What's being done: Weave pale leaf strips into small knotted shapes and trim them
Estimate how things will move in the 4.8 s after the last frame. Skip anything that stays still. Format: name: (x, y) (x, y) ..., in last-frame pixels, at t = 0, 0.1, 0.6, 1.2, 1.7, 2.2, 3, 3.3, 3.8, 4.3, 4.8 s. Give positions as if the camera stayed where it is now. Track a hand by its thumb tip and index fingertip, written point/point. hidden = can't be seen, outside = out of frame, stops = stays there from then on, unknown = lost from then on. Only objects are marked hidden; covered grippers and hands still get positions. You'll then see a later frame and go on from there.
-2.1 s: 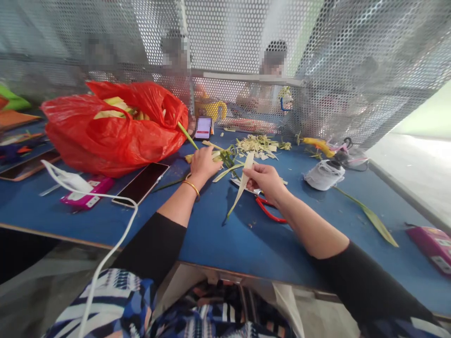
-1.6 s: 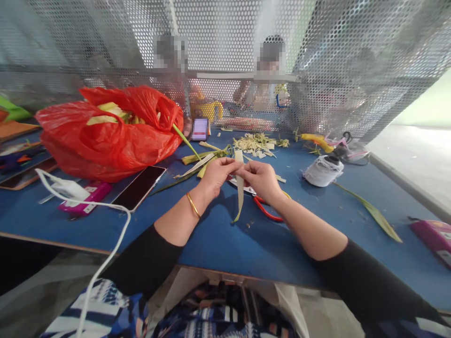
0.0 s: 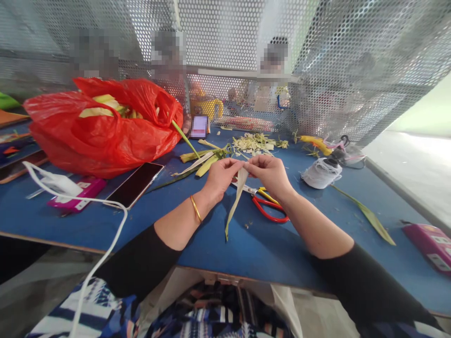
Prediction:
pale leaf strip: (240, 188) (240, 188) (241, 188) (238, 188) (235, 187) (235, 184) (231, 185) (235, 181) (235, 176) (234, 172) (217, 179)
left hand: (245, 163)/(244, 167) (245, 163)/(245, 168) (244, 163)/(245, 169) (243, 161)/(243, 167) (242, 160)/(242, 166) (242, 161)/(241, 169) (239, 162)/(238, 169) (242, 162)/(240, 169) (236, 163)/(237, 170) (234, 160)/(233, 168) (219, 152)/(219, 159)
right hand: (242, 164)/(248, 168) (242, 164)/(248, 167) (243, 165)/(247, 168) (238, 163)/(247, 168) (239, 168)/(244, 171) (242, 166)/(248, 169) (240, 169)/(244, 173) (240, 167)/(247, 173) (240, 171)/(243, 174) (237, 173)/(235, 178) (226, 224)/(216, 235)

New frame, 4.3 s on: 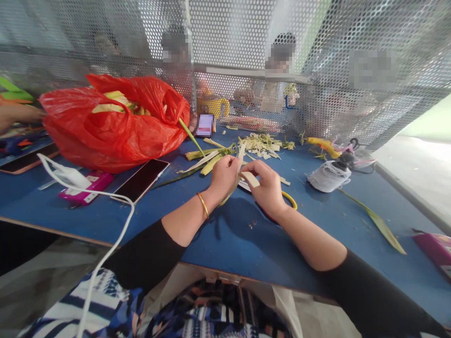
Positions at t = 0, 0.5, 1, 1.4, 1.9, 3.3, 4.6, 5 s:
pale leaf strip: (239, 172) (223, 178) (240, 166) (249, 170) (239, 173) (251, 169) (244, 167) (239, 168)
left hand: (239, 159)/(239, 167) (225, 151)/(224, 158) (241, 159)/(240, 165) (252, 169)/(249, 175) (243, 167)/(243, 168) (259, 162)/(265, 164) (244, 156)/(250, 159) (241, 154)/(244, 161)
right hand: (242, 173)/(241, 177) (232, 223)/(222, 233) (253, 165)/(258, 169) (254, 167)/(255, 171) (253, 166)/(259, 173) (254, 166)/(257, 185) (237, 170)/(243, 185) (233, 176)/(239, 193)

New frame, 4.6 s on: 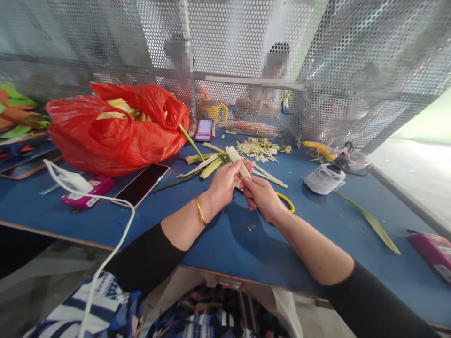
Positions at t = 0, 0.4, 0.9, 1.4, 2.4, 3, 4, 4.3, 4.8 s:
pale leaf strip: (242, 171) (237, 172) (244, 192) (233, 183) (237, 172) (246, 180) (243, 182) (248, 184) (247, 189)
pair of pale leaf strips: (268, 176) (268, 176) (268, 176) (266, 175) (257, 175) (260, 177) (254, 189) (254, 191) (248, 189)
left hand: (242, 160)/(248, 163) (240, 159)/(243, 165) (259, 182)/(262, 189) (242, 170)/(245, 176) (246, 161)/(252, 167) (259, 171)/(260, 183) (256, 171)/(263, 178) (258, 175)/(268, 182) (261, 174)/(265, 185)
right hand: (236, 174)/(242, 189) (232, 180)/(238, 197) (253, 166)/(259, 174) (278, 180)/(280, 182) (266, 173)/(265, 175) (266, 164)/(272, 171) (264, 165)/(270, 166) (263, 166)/(266, 167) (262, 162)/(266, 167)

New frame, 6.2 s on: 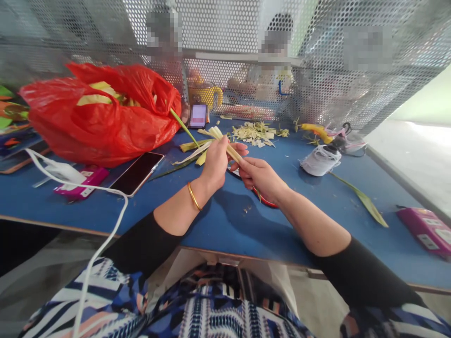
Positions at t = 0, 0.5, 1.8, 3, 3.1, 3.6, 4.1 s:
pale leaf strip: (233, 153) (227, 149) (238, 171) (181, 145) (184, 149) (189, 148) (184, 144)
pair of pale leaf strips: (233, 153) (227, 149) (238, 171) (181, 145) (184, 149) (189, 148) (184, 144)
bunch of yellow-green leaf stalks: (199, 150) (199, 150) (199, 150) (199, 150) (199, 150) (206, 147) (207, 143)
left hand: (229, 131)/(233, 144) (221, 139)/(228, 141) (241, 171)/(238, 180) (179, 129)/(181, 128) (182, 132)/(185, 131) (185, 131)/(190, 130) (183, 120)/(186, 126)
right hand: (231, 155)/(233, 171) (245, 154)/(248, 164) (245, 170)/(247, 179) (230, 138)/(230, 140) (215, 132)/(217, 133) (199, 131)/(199, 133) (218, 134)/(210, 136)

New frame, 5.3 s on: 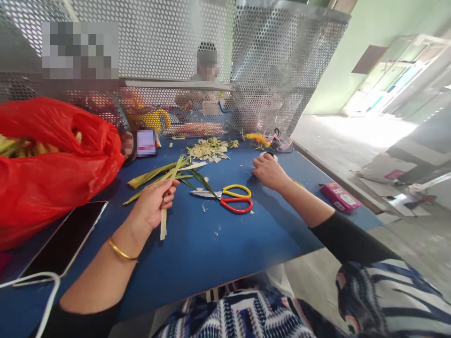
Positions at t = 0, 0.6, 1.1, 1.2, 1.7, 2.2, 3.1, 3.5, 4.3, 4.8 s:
pale leaf strip: (168, 194) (174, 198) (216, 212) (216, 213) (195, 199) (184, 198) (182, 196) (183, 198) (182, 197) (197, 190)
pair of pale leaf strips: (168, 194) (174, 198) (216, 212) (216, 213) (195, 199) (184, 198) (182, 196) (183, 198) (182, 197) (197, 190)
red and yellow scissors: (225, 197) (225, 197) (225, 197) (225, 197) (225, 197) (225, 197) (257, 212) (258, 206) (251, 190) (260, 194)
spool of white thread: (268, 161) (267, 170) (267, 170) (267, 170) (261, 171) (268, 168) (272, 165) stops
left hand: (174, 181)/(178, 184) (185, 185)/(187, 189) (226, 197)/(228, 202) (226, 198)/(228, 203) (200, 188)/(203, 187) (189, 182)/(191, 182) (188, 179)/(188, 179) (189, 180)/(190, 181) (194, 179)/(196, 184) (206, 183)/(209, 190)
right hand: (255, 173)/(256, 179) (250, 177)/(246, 181) (221, 225)/(221, 226) (223, 233)/(223, 233) (249, 168)/(258, 161) (260, 166)/(266, 156) (255, 226)/(246, 213) (253, 188)/(255, 210) (250, 194)/(251, 192) (205, 178)/(207, 177)

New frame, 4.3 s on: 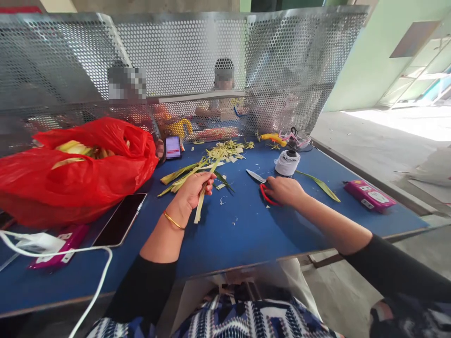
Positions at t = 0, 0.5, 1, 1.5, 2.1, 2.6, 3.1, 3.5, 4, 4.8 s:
pale leaf strip: (204, 190) (216, 183) (219, 196) (215, 193) (213, 194) (214, 194) (215, 198) (209, 180) (216, 195) (211, 183)
pair of pale leaf strips: (204, 190) (216, 183) (219, 196) (215, 193) (213, 194) (214, 194) (215, 198) (209, 180) (216, 195) (211, 183)
left hand: (213, 175)/(215, 178) (223, 178)/(226, 183) (228, 180)/(232, 188) (226, 175)/(226, 180) (221, 177)/(226, 176) (225, 179)/(226, 183) (228, 195)/(231, 201) (219, 175)/(222, 179) (230, 193)/(233, 198) (219, 178)/(222, 182)
right hand: (265, 190)/(266, 189) (222, 172)/(224, 173) (227, 177)/(230, 180) (223, 181)/(222, 183) (231, 173)/(230, 179) (234, 168)/(234, 175) (232, 179)/(233, 184) (228, 181)/(232, 187) (231, 180)/(234, 186) (223, 182)/(227, 190)

